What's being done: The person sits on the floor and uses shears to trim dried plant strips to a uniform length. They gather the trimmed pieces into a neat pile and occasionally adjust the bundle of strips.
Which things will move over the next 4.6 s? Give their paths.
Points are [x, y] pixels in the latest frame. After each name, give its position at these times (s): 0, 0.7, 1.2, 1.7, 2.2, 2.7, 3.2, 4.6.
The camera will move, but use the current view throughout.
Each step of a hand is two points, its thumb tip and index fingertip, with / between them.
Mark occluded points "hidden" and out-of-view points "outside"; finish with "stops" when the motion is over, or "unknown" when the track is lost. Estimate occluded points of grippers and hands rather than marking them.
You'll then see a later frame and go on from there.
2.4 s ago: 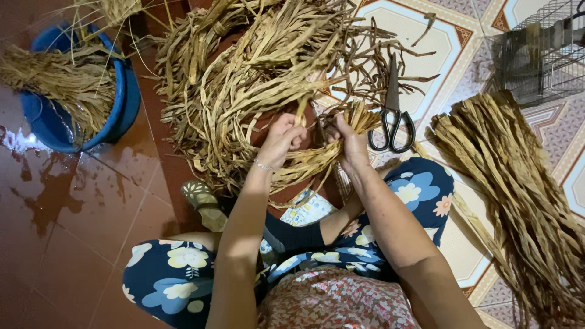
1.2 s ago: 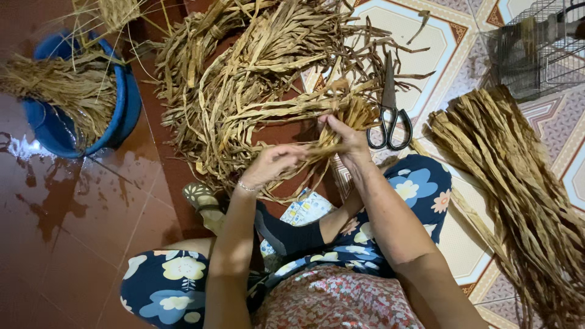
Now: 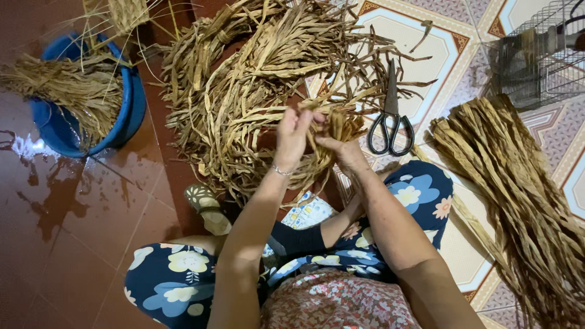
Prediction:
long thick bundle of dried strips: [324, 151] [327, 150] [328, 150] [326, 149] [326, 151] [330, 144] [335, 139] [337, 146]
left hand: [308, 109]/[314, 111] [322, 128]/[324, 121] [308, 124]/[307, 116] [316, 128]/[317, 119] [313, 123]/[311, 123] [317, 117]/[322, 115] [335, 158]/[327, 130] [309, 136]/[317, 135]
right hand: [319, 140]/[320, 120] [318, 138]/[320, 124] [322, 134]/[322, 123] [320, 138]/[320, 122] [318, 140]/[320, 123] [314, 142]/[319, 123] [343, 116]/[335, 122] [355, 111]/[347, 110]

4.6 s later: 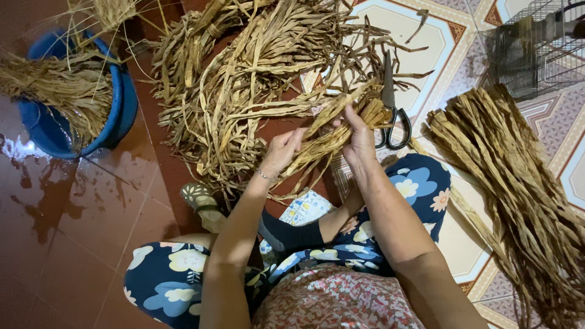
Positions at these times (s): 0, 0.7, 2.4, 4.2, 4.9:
long thick bundle of dried strips: [331, 142] [325, 137] hidden [256, 58] [230, 95]
left hand: [302, 132]/[310, 130] [311, 133]/[312, 132] [218, 116]/[207, 119] unknown
right hand: [349, 106]/[341, 105] [327, 118]/[318, 113] unknown

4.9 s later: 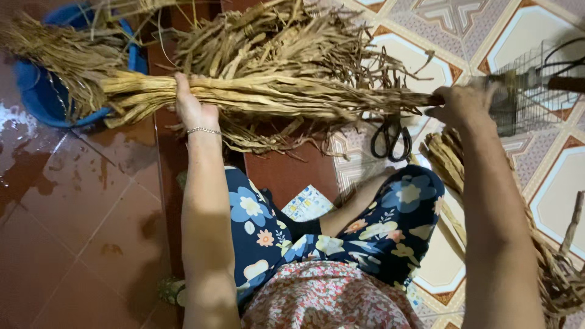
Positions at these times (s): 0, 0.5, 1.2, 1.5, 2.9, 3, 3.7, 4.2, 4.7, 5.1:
black-handled shears: [391, 128] [391, 128] [391, 128] [391, 128] [388, 117] [399, 121] [338, 148] [368, 140] [361, 145] [370, 142]
long thick bundle of dried strips: [261, 95] [255, 104] [287, 125] [312, 138] [296, 92] [296, 89] [309, 92] [308, 95] [309, 96] [313, 101]
left hand: [176, 75]/[184, 74] [196, 87]/[206, 89] [189, 124]/[204, 126] [281, 164]/[290, 166] [302, 62]/[298, 89] [300, 62]/[295, 87] [312, 85]/[307, 94] [316, 96]/[306, 102] [317, 97]/[311, 103] [325, 105]/[315, 108]
right hand: [417, 118]/[427, 99] [314, 137]/[272, 123] [378, 88]/[369, 83] [357, 97]/[354, 98] [378, 133]/[394, 124] [391, 125]/[398, 124] [346, 159]/[315, 161] [353, 152]/[360, 127] [361, 158]/[344, 137] [362, 150]/[348, 147]

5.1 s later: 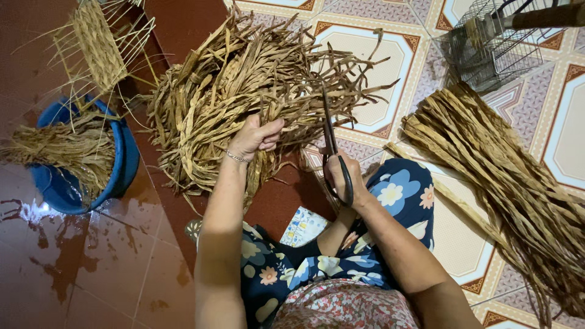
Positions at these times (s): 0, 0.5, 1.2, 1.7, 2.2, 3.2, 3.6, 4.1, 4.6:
black-handled shears: [332, 149] [332, 148] [351, 140] [310, 154] [335, 152] [325, 162] [329, 160] [337, 179] [324, 161]
long thick bundle of dried strips: [270, 123] [270, 123] [253, 125] [248, 128] [243, 131] [242, 157] [243, 159] [244, 159] [257, 164]
left hand: [282, 123]/[274, 129] [281, 121]/[273, 128] [265, 125]/[262, 129] [252, 121]/[255, 124] [255, 135]/[252, 133] [250, 159]/[256, 152] [258, 160]/[266, 145] [261, 162]/[267, 150] [276, 158]/[261, 163]
right hand: [332, 156]/[322, 154] [333, 157]/[322, 152] [353, 149]/[334, 149] [324, 152]/[294, 155] [341, 155]/[321, 151] [330, 176]/[325, 168] [337, 178]/[330, 170] [332, 189]/[323, 164] [329, 177]/[326, 170]

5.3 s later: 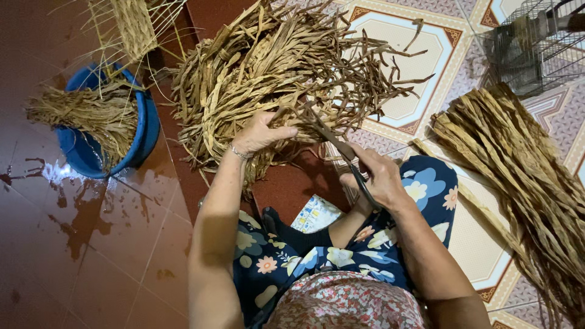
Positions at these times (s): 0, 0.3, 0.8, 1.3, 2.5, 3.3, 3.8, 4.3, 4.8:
black-handled shears: [346, 154] [344, 156] [367, 137] [357, 141] [339, 134] [345, 128] [355, 131] stops
long thick bundle of dried strips: [271, 137] [273, 137] [259, 118] [251, 114] [265, 128] [237, 103] [326, 112] [558, 132] outside
left hand: [295, 132]/[294, 129] [298, 134]/[299, 126] [271, 114]/[268, 114] [250, 92]/[261, 107] [288, 116]/[285, 125] [251, 103]/[243, 105] [362, 123]/[358, 94] [326, 125]/[326, 107] [324, 129]/[328, 123]
right hand: [342, 180]/[353, 145] [342, 175]/[349, 150] [359, 144]/[366, 136] [352, 153]/[354, 137] [330, 158]/[347, 119] [343, 151]/[354, 132] [308, 126]/[314, 99] outside outside

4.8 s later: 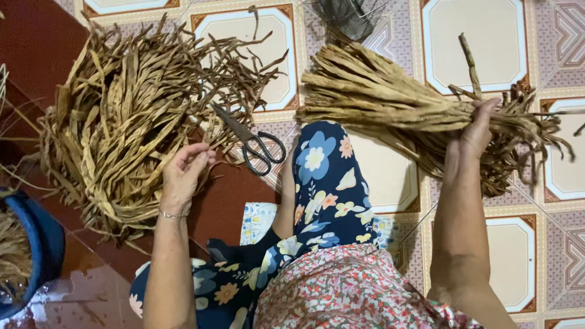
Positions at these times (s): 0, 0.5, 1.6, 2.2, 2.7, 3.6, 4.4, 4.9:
black-handled shears: [245, 137] [245, 137] [245, 137] [233, 136] [227, 132] [220, 122] stops
long thick bundle of dried strips: [430, 108] [280, 116] stops
small loose bunch of dried strips: hidden hidden hidden hidden [108, 164] [186, 132] [189, 138] [183, 143]
left hand: [205, 155]/[207, 146] [206, 160]/[208, 153] [164, 149]/[160, 144] [109, 170]/[70, 163] [117, 173]/[102, 166] [207, 168]/[196, 155] [167, 141]/[167, 139] [152, 138]/[157, 135]
right hand: [495, 102]/[474, 104] [456, 148]/[449, 154] [376, 117]/[390, 61] [244, 157]/[244, 142] [247, 147]/[250, 131] [191, 131]/[184, 127] [194, 139]/[195, 128] [191, 144]/[192, 135]

